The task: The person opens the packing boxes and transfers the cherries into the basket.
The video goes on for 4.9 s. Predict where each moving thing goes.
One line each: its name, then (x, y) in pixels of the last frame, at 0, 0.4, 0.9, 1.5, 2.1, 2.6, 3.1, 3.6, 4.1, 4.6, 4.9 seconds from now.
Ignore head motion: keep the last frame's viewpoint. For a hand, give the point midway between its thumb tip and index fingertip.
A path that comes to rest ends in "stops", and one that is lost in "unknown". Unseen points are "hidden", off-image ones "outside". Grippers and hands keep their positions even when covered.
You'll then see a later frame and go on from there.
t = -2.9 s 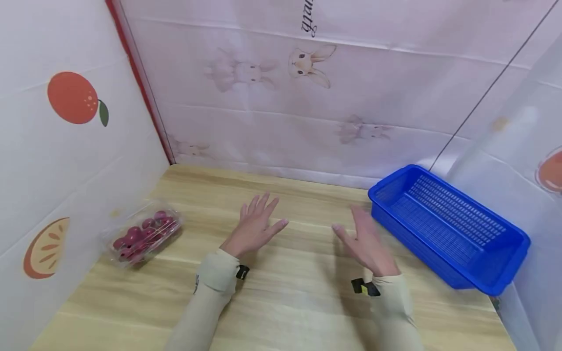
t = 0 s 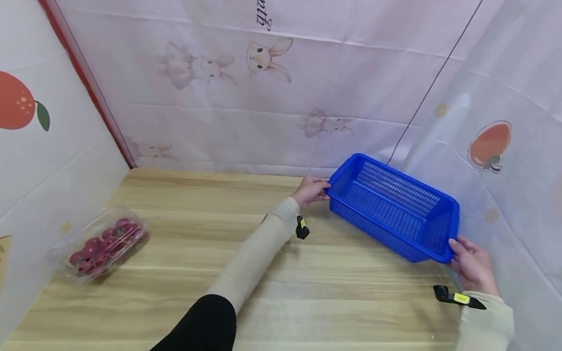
blue plastic basket: (393, 208) (370, 204) (332, 201) (286, 193) (276, 191) (273, 194) (274, 194) (259, 202) stops
left hand: (326, 184) (307, 183) (268, 190) (222, 197) (212, 199) (208, 203) (189, 202) (82, 229) (37, 270) (64, 269) (65, 269)
right hand: (446, 236) (426, 228) (386, 216) (340, 197) (330, 193) (328, 195) (326, 185) (241, 172) (149, 198) (138, 214) (139, 219)

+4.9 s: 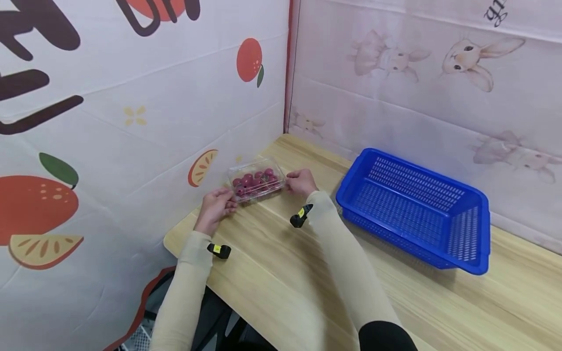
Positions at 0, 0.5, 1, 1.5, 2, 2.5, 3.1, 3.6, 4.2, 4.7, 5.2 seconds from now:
clear plastic clamshell box of cherries: (256, 182) (266, 194) (293, 220) (333, 248) (365, 273) (371, 279) (369, 276) (373, 277) stops
left hand: (230, 192) (236, 200) (259, 221) (295, 240) (324, 258) (331, 263) (323, 277) (326, 283) (322, 282) (324, 279) (329, 275)
right hand: (282, 178) (291, 195) (322, 228) (363, 267) (396, 301) (403, 309) (363, 279) (329, 281) stops

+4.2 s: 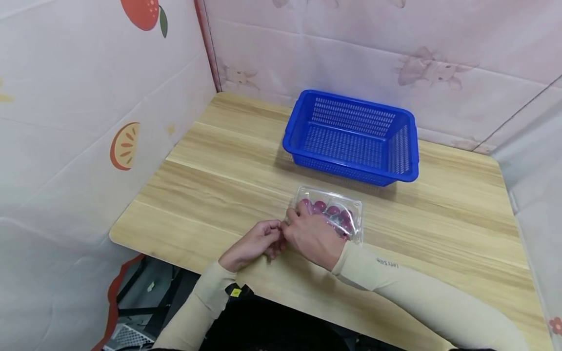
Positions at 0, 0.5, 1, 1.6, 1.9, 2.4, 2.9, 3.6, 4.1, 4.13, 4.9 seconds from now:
clear plastic clamshell box of cherries: (326, 217) (327, 217) (327, 216) (326, 216) (325, 216) (322, 217) (320, 228) (321, 243) (320, 248) (320, 248) (332, 240)
red cherry: hidden hidden hidden hidden hidden hidden (308, 219) (308, 233) (307, 239) (307, 239) (318, 232)
red cherry: hidden hidden hidden hidden hidden hidden (319, 231) (320, 247) (319, 254) (319, 254) (331, 245)
left hand: (282, 235) (283, 232) (287, 227) (283, 231) (281, 230) (281, 234) (275, 244) (272, 261) (272, 267) (272, 267) (287, 258)
right hand: (287, 229) (288, 228) (286, 228) (286, 227) (285, 227) (315, 201) (359, 187) (366, 179) (359, 194) stops

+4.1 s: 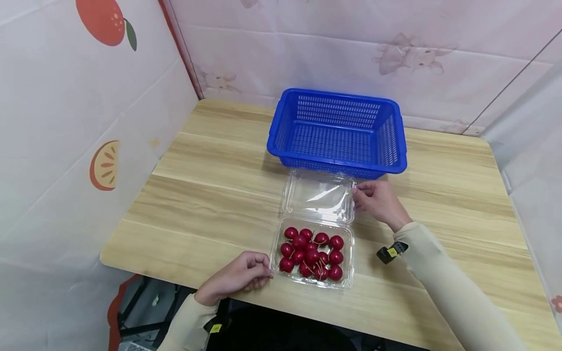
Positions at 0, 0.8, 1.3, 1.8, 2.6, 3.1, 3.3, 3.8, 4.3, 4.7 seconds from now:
clear plastic clamshell box of cherries: (313, 251) (324, 241) stops
red cherry: (299, 242) (311, 234) (313, 230) stops
red cherry: (312, 256) (323, 246) stops
left hand: (266, 274) (280, 264) (283, 261) (278, 253) (286, 208) (290, 211) stops
right hand: (348, 192) (351, 194) (354, 193) (361, 195) (347, 206) (323, 211) (315, 217) (310, 227) (308, 233) (308, 234)

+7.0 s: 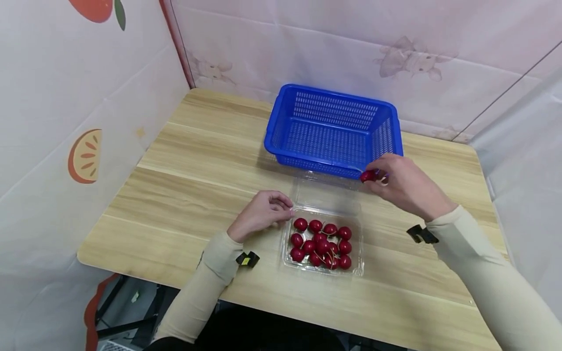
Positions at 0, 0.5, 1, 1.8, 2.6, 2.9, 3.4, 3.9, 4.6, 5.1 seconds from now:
red cherry: (369, 176) (378, 163) (379, 160) (370, 154) (364, 162) stops
right hand: (360, 182) (369, 168) (371, 164) (364, 160) (358, 165) (358, 164) (359, 157) (367, 149) (359, 191) (338, 220)

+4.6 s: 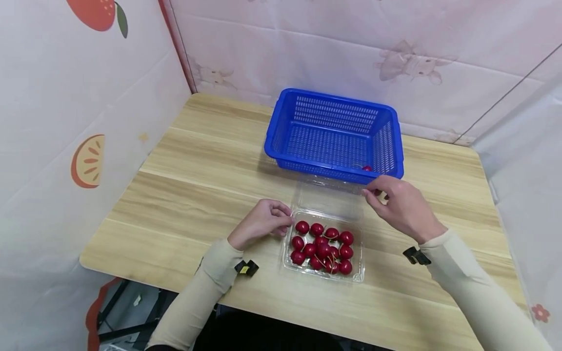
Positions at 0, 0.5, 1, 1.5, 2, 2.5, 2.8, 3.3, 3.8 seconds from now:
red cherry: (323, 251) (323, 251) (323, 251) (323, 251) (323, 252) (326, 250) (332, 244) (349, 221) (370, 194)
right hand: (360, 196) (339, 225) (339, 236) (326, 247) (318, 251) (321, 251) (327, 246) (343, 227) (361, 199)

